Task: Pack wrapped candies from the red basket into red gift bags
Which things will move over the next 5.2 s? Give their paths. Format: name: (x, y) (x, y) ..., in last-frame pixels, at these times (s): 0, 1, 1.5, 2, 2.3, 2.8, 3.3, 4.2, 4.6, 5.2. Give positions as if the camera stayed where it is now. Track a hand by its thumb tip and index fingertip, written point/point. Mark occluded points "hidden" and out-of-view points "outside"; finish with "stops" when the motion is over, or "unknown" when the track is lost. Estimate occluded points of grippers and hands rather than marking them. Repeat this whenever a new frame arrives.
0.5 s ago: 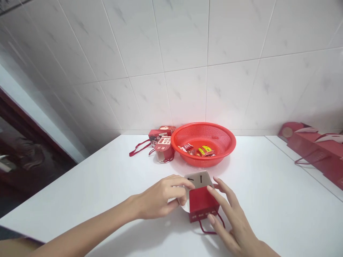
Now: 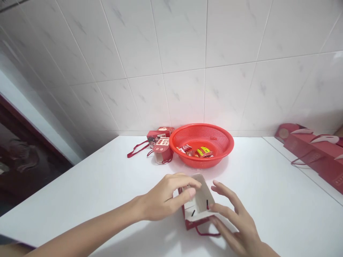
open red gift bag: (197, 203) (198, 190) stops
red plastic basket: (202, 145) (202, 145) (200, 145) (195, 144) (200, 144) (206, 140) (205, 138) (198, 137) (200, 136) (201, 136)
left hand: (193, 193)/(201, 191) (190, 161)/(191, 153) (198, 143)/(198, 135) (205, 163)/(211, 148) (209, 160)/(218, 148) (213, 153)/(222, 143) (205, 153)/(208, 144) (208, 154)/(210, 150) (211, 150)/(212, 148) (201, 140)/(201, 140)

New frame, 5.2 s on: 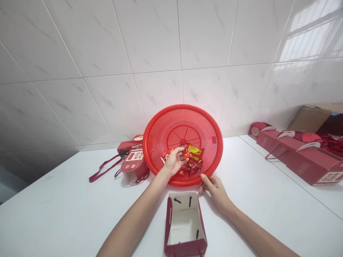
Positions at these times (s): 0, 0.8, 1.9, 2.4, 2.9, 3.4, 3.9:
left hand: (184, 149)/(184, 148) (189, 161)/(193, 160) (178, 159)/(180, 161) (178, 172)/(182, 168) (182, 172)/(185, 170) (184, 156)/(187, 153) (182, 166)/(186, 153)

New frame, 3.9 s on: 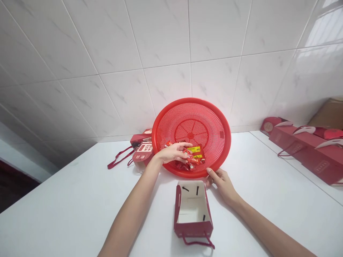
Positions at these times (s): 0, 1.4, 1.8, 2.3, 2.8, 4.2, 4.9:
left hand: (190, 158)/(194, 146) (179, 153)/(183, 141) (180, 152)/(182, 143) (186, 160)/(188, 156) (186, 160)/(189, 156) (176, 151)/(178, 151) (202, 161)/(204, 159)

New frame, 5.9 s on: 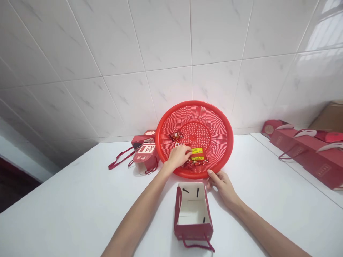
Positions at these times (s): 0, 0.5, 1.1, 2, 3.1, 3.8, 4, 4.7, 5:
small bunch of red wrapped candies: hidden (182, 143) (183, 145) (189, 186) (199, 211) stops
left hand: (190, 153)/(192, 153) (183, 137)/(186, 140) (186, 147)/(186, 136) (194, 190)/(213, 170) (193, 163)/(194, 158) (189, 151)/(186, 142) (189, 150)/(186, 143) (177, 148)/(182, 147) (185, 163)/(187, 152)

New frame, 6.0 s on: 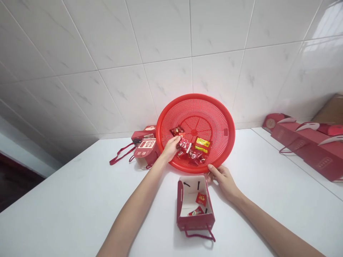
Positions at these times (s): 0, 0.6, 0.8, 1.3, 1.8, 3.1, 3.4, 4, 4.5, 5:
red and white wrapped candies: (185, 146) (186, 143) (187, 142) (190, 141) (197, 146) (194, 132) (189, 135) stops
left hand: (183, 136)/(183, 138) (188, 145)/(184, 136) (191, 144)/(185, 134) (193, 144)/(190, 133) (198, 150)/(198, 137) (191, 139)/(184, 136) (196, 143)/(191, 138) (197, 145)/(193, 137) (198, 148)/(193, 138) (197, 142)/(194, 139)
right hand: (208, 164)/(208, 178) (209, 162)/(209, 174) (211, 160)/(210, 165) (209, 163)/(208, 171) (212, 153)/(212, 152) (199, 129)/(201, 134) (194, 131)/(195, 135) (194, 131)/(195, 135) (196, 130)/(198, 136) (198, 127)/(197, 134)

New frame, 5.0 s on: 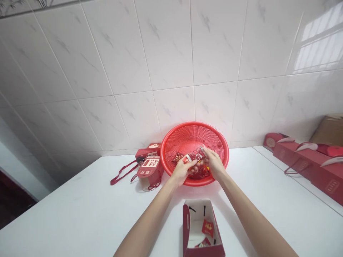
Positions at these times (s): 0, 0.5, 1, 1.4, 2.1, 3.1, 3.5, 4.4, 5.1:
red plastic basket: (195, 153) (195, 153) (195, 153) (195, 153) (195, 153) (198, 166) (195, 170) (194, 160) (193, 157)
red and white wrapped candies: (194, 156) (196, 156) hidden hidden hidden hidden hidden (189, 184) (189, 184)
left hand: (201, 161)/(198, 158) (192, 155)/(191, 153) (193, 157)/(191, 154) (192, 166)/(195, 158) (193, 161)/(189, 164) (169, 165)/(176, 157) (172, 169)/(178, 164) (176, 182)/(182, 178) (181, 179)/(186, 177)
right hand: (202, 147)/(201, 153) (201, 153)/(200, 151) (200, 158)/(198, 157) (209, 173)/(211, 171) (228, 191)/(227, 183) (225, 192)/(226, 171) (218, 190)/(217, 167) (222, 197)/(215, 182) (220, 197)/(214, 178)

